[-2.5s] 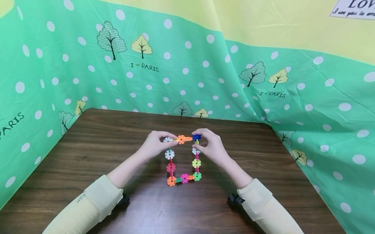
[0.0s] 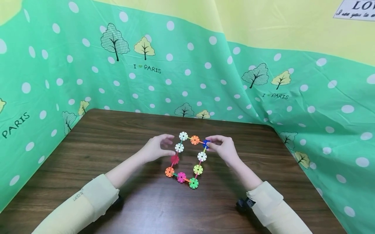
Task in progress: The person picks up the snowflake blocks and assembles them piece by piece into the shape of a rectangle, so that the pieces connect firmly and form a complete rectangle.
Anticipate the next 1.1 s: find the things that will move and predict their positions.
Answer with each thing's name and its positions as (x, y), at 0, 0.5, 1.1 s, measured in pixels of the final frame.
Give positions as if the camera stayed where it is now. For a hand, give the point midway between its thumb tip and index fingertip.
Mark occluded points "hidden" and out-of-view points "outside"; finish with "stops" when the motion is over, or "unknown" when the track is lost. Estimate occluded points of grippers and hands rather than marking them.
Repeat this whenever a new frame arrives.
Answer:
left hand: (180, 146) (175, 163) (174, 166)

